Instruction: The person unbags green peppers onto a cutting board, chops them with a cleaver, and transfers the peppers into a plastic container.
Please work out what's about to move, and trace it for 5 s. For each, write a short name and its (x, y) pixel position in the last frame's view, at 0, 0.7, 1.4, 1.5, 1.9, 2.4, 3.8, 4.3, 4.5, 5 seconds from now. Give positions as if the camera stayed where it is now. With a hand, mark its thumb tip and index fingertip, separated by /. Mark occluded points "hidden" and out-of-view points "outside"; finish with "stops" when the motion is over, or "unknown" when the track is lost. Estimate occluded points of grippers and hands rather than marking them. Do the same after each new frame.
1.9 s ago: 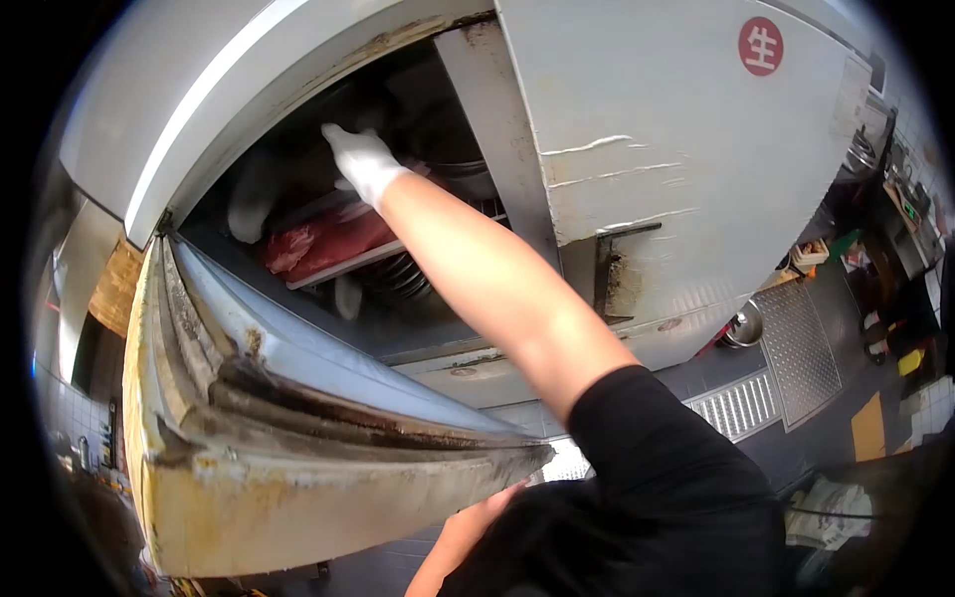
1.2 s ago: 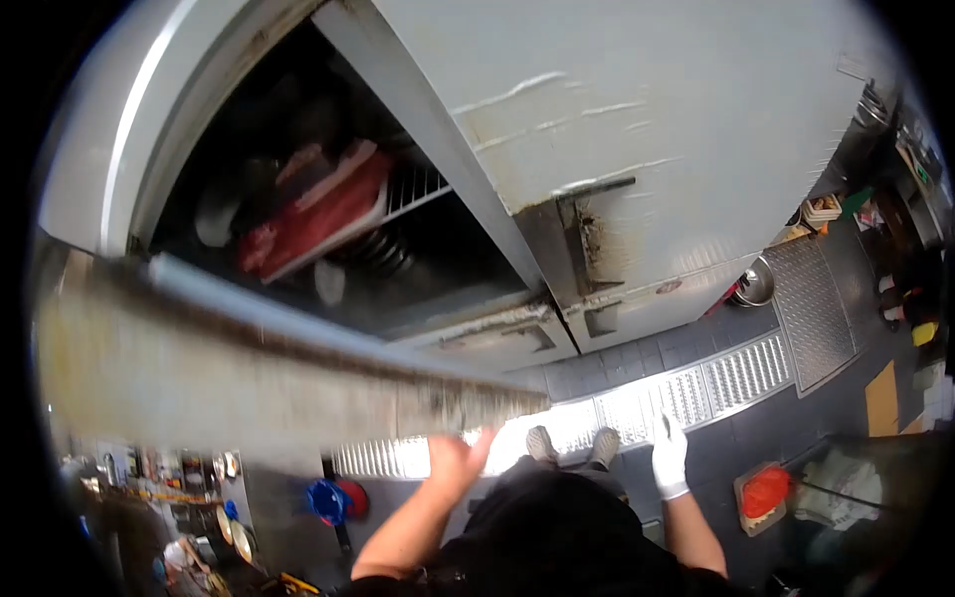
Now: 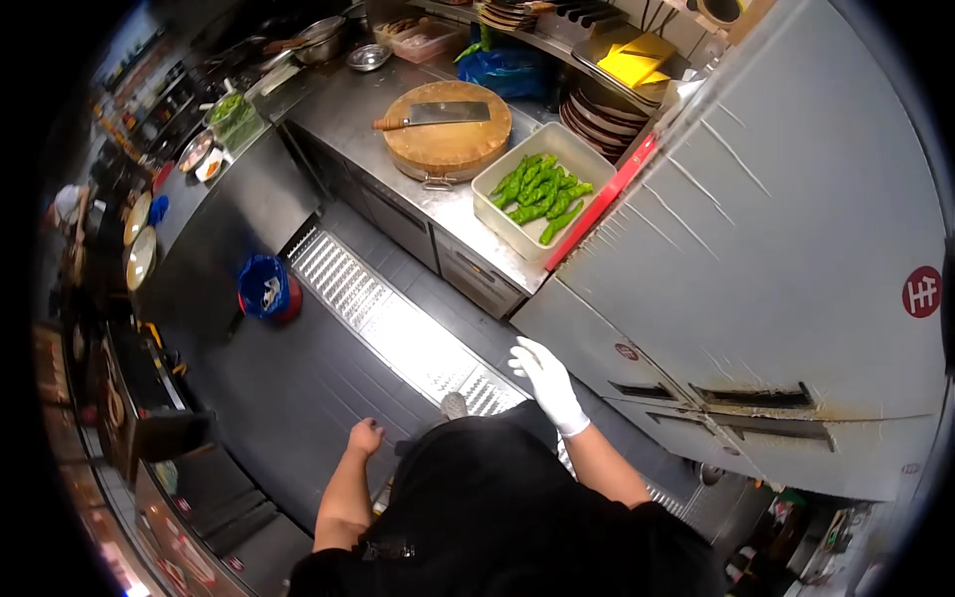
translucent rectangular plastic container: (543, 191) (543, 191) (558, 211) (556, 211) (481, 162) (352, 77) (362, 92) stops
bunch of green peppers: (542, 194) (542, 194) (549, 221) (548, 223) (487, 172) (351, 92) (369, 107) stops
left hand: (382, 429)/(374, 422) (337, 372)/(336, 374) (332, 153)/(336, 148) (336, 133)/(342, 128) (332, 98)/(341, 87) (312, 85)/(321, 72) (355, 104)/(348, 90) (362, 104)/(353, 89) (367, 99)/(364, 97) (369, 91)/(370, 96)
right hand: (520, 355)/(517, 341) (514, 159)/(531, 162) (519, 235)/(517, 236) (509, 237)/(513, 237) (411, 172)/(429, 182) (330, 97)/(330, 109) (363, 85)/(385, 94) (372, 89)/(384, 101) (373, 90)/(381, 104) (374, 86)/(373, 94)

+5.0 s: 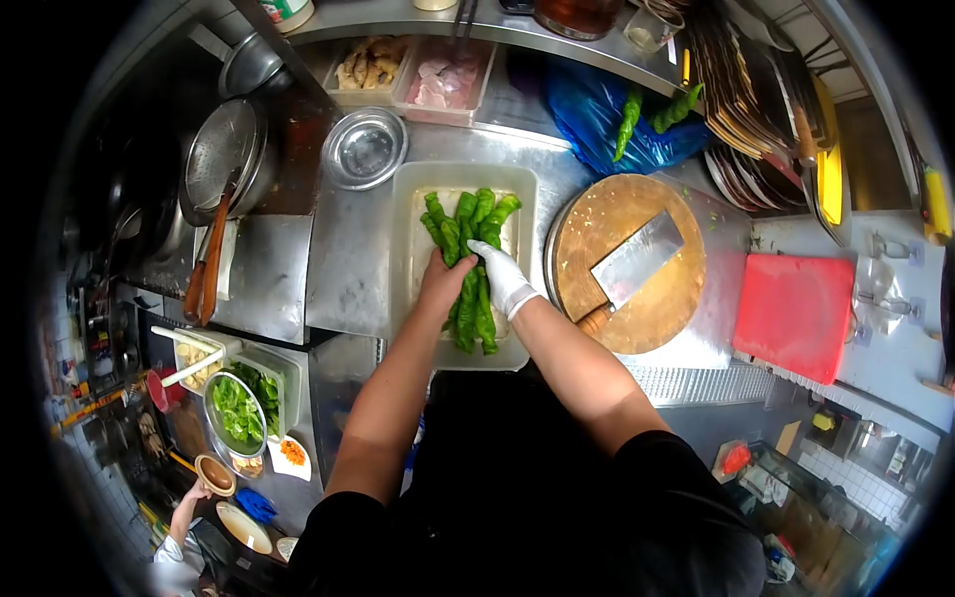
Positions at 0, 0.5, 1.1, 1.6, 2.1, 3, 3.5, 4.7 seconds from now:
bunch of green peppers: (470, 257) (439, 219) (340, 214) (315, 242) (335, 238) stops
long green pepper: (676, 109) (676, 109) (676, 109) (676, 109) (676, 109) (703, 162) (709, 292) (667, 273)
left hand: (473, 255)/(457, 243) (447, 262)/(402, 220) (332, 217)/(323, 196) (322, 243)/(315, 244) (322, 271)/(326, 267) (389, 359)/(359, 356) (606, 337)/(616, 308) (602, 343)/(628, 303)
right hand: (470, 238)/(462, 240) (449, 238)/(443, 218) (333, 201)/(341, 189) (296, 235)/(329, 216) (587, 174)/(605, 160) (684, 153)/(698, 137) (709, 302)/(702, 287) (698, 301)/(690, 287)

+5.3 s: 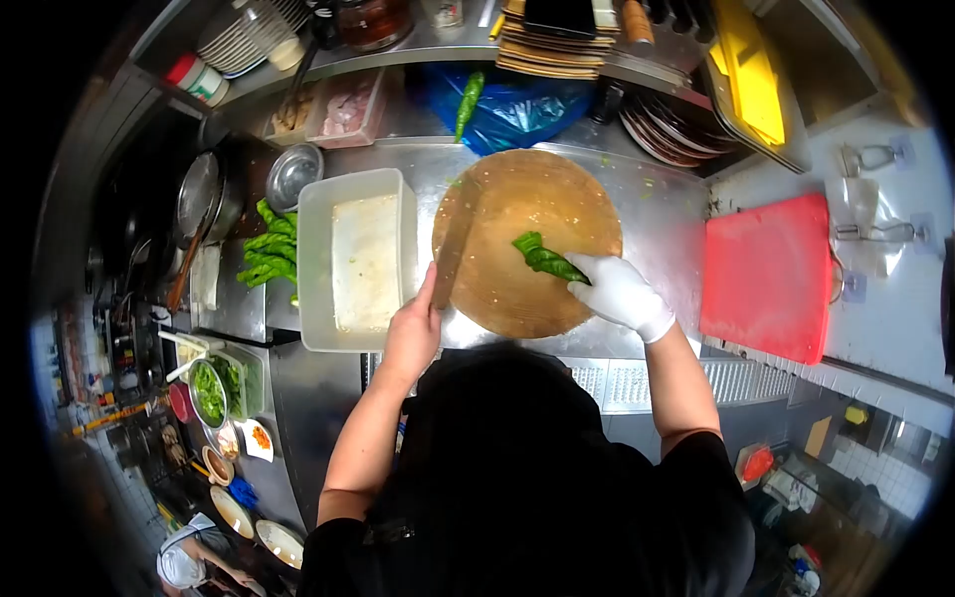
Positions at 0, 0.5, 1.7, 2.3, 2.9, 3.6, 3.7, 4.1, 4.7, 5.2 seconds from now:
cleaver with wooden handle: (454, 239) (298, 268) (414, 249) (469, 234) (369, 222) (249, 342) (251, 340) (278, 303) (498, 251) (500, 261)
long green pepper: (552, 261) (367, 226) (354, 260) stops
long twisted green pepper: (469, 103) (469, 103) (532, 245) (537, 240) (516, 248) (391, 248) (378, 234) (337, 238) (382, 260) (382, 260)
left hand: (433, 308)/(432, 262) (324, 337)/(289, 309) (397, 327)/(385, 284) (424, 321)/(438, 278) (368, 301)/(334, 263) (284, 392)/(252, 384) (285, 392)/(253, 383) (303, 367)/(271, 347) (464, 323)/(483, 296) (519, 128)/(492, 74)
right hand: (574, 284)/(565, 260) (364, 252)/(370, 225) (558, 278)/(553, 272) (569, 274)/(570, 259) (540, 268)/(523, 272) (366, 275)/(364, 278) (364, 255)/(362, 256) (350, 227)/(354, 201) (631, 249)/(651, 245) (609, 273)/(609, 265)

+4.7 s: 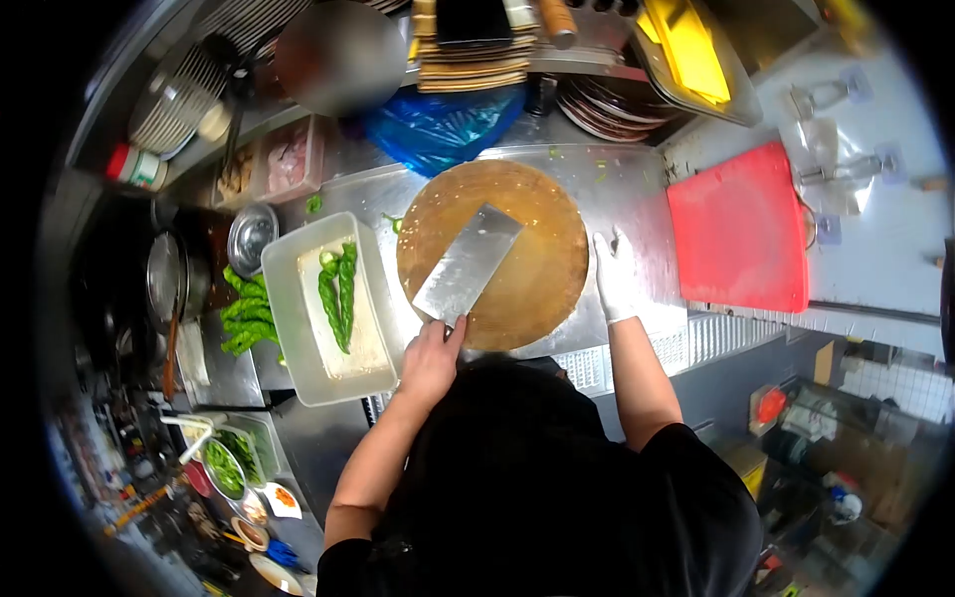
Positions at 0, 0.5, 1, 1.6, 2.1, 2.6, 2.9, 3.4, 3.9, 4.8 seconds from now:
blue plastic bag of peppers: (443, 127) (443, 127) (457, 123) (443, 138) (430, 163) (444, 176) (442, 187) (559, 236) (627, 227) (639, 227)
left hand: (448, 349)/(460, 319) (458, 144)/(420, 97) (441, 126)/(430, 137) (387, 103)/(389, 113) (377, 124)/(384, 140) (416, 142)/(421, 157) (532, 238)/(529, 243) (650, 344)/(649, 352) (659, 362)/(694, 329) (360, 340)/(319, 326)
right hand: (596, 237)/(615, 228) (579, 266)/(577, 256) (579, 273)/(577, 265) (579, 274)/(575, 267) (578, 274)/(572, 268) (561, 256)/(577, 232) (543, 194)/(493, 190) (642, 266)/(597, 252) (717, 296)/(698, 288) (616, 281)/(636, 249)

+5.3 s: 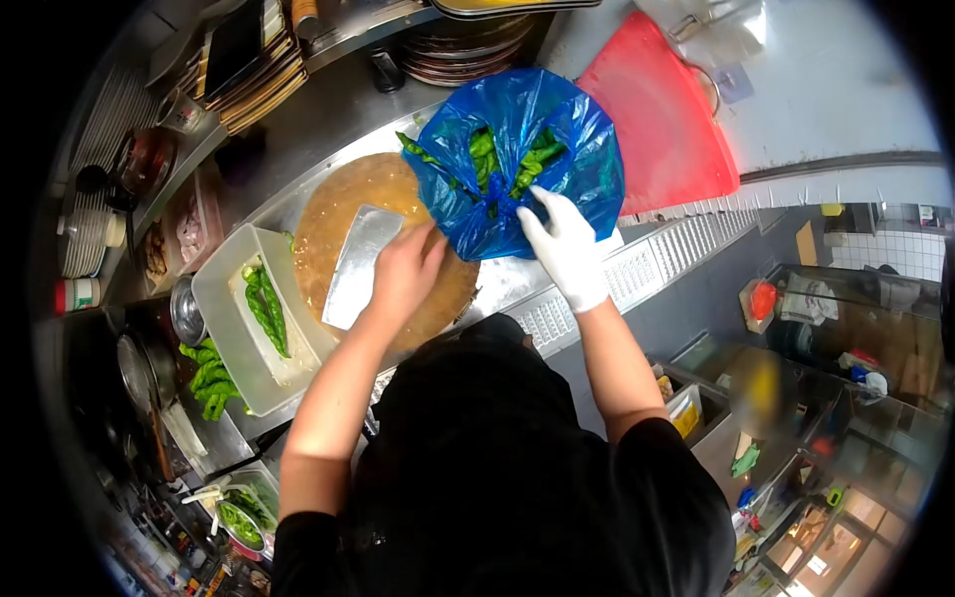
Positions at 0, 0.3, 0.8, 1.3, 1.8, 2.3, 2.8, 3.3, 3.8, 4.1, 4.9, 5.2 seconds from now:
blue plastic bag of peppers: (515, 164) (521, 162) (531, 155) (538, 156) (534, 157) (530, 157) (530, 154) (531, 154) (533, 155) (535, 152) (529, 153) (527, 151)
left hand: (443, 247)/(433, 225) (478, 212)/(479, 175) (489, 186)/(484, 167) (485, 181)/(487, 183) (478, 165)/(471, 166) (472, 159)/(473, 159) (477, 182)/(490, 169) (497, 188)/(500, 171) (491, 182)/(483, 179) (495, 176)/(484, 180) (455, 139)/(462, 153) (425, 144)/(436, 118)
right hand: (524, 214)/(536, 189) (500, 205)/(506, 179) (512, 178)/(511, 166) (508, 180)/(510, 163) (511, 176)/(504, 160) (510, 177)/(503, 178) (506, 180)/(509, 172) (509, 178)/(511, 176) (503, 188)/(512, 181) (508, 179)/(517, 169) (508, 182)/(512, 162) (559, 239)/(551, 233)

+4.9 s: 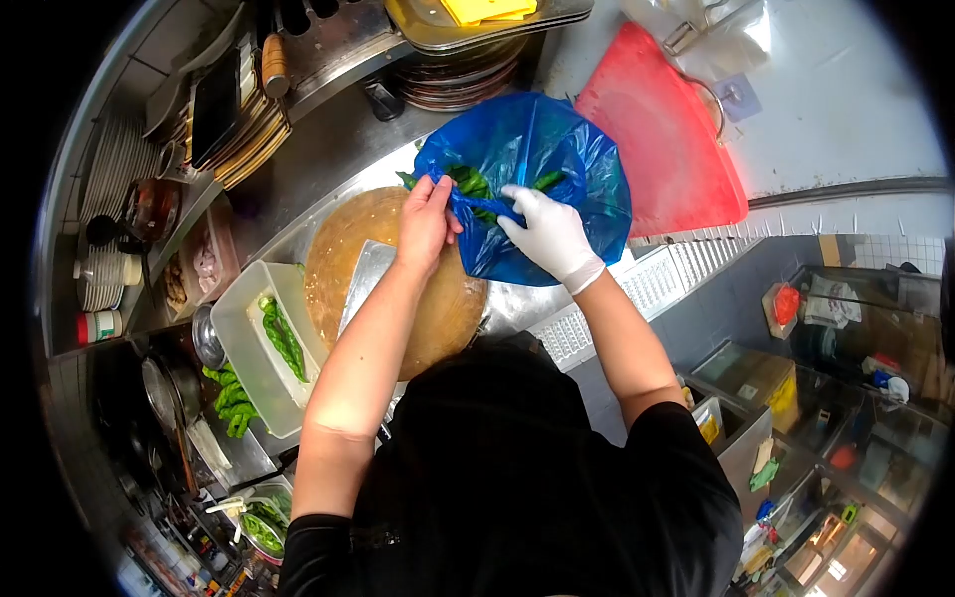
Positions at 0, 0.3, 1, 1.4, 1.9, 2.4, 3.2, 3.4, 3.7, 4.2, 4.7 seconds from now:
cleaver with wooden handle: (367, 287) (367, 287) (367, 287) (367, 287) (367, 287) (367, 287) (367, 287) (367, 287) (363, 307) (387, 320) (291, 337)
blue plastic bag of peppers: (525, 187) (521, 187) (516, 199) (517, 200) (512, 211) (509, 203) stops
pair of long green peppers: hidden hidden hidden hidden hidden hidden hidden hidden (450, 186) (481, 154) (391, 259)
left hand: (448, 177)/(456, 191) (418, 185)/(427, 157) (397, 128)/(366, 90) (454, 236)/(467, 221) (427, 174)/(404, 155) (393, 133)/(389, 161) (359, 134)/(360, 132) (350, 287)/(346, 276) (383, 395)/(367, 359) (387, 367)/(389, 354) (330, 378)/(322, 363)
right hand: (504, 219)/(507, 198) (556, 278)/(548, 273) (628, 310)/(612, 307) (542, 271)/(538, 227) (527, 350)/(500, 323) (531, 333)/(527, 333) (520, 222)/(494, 187) (488, 181)/(448, 147) (482, 190)/(444, 159) (511, 148)/(535, 58) (421, 279)/(432, 251)

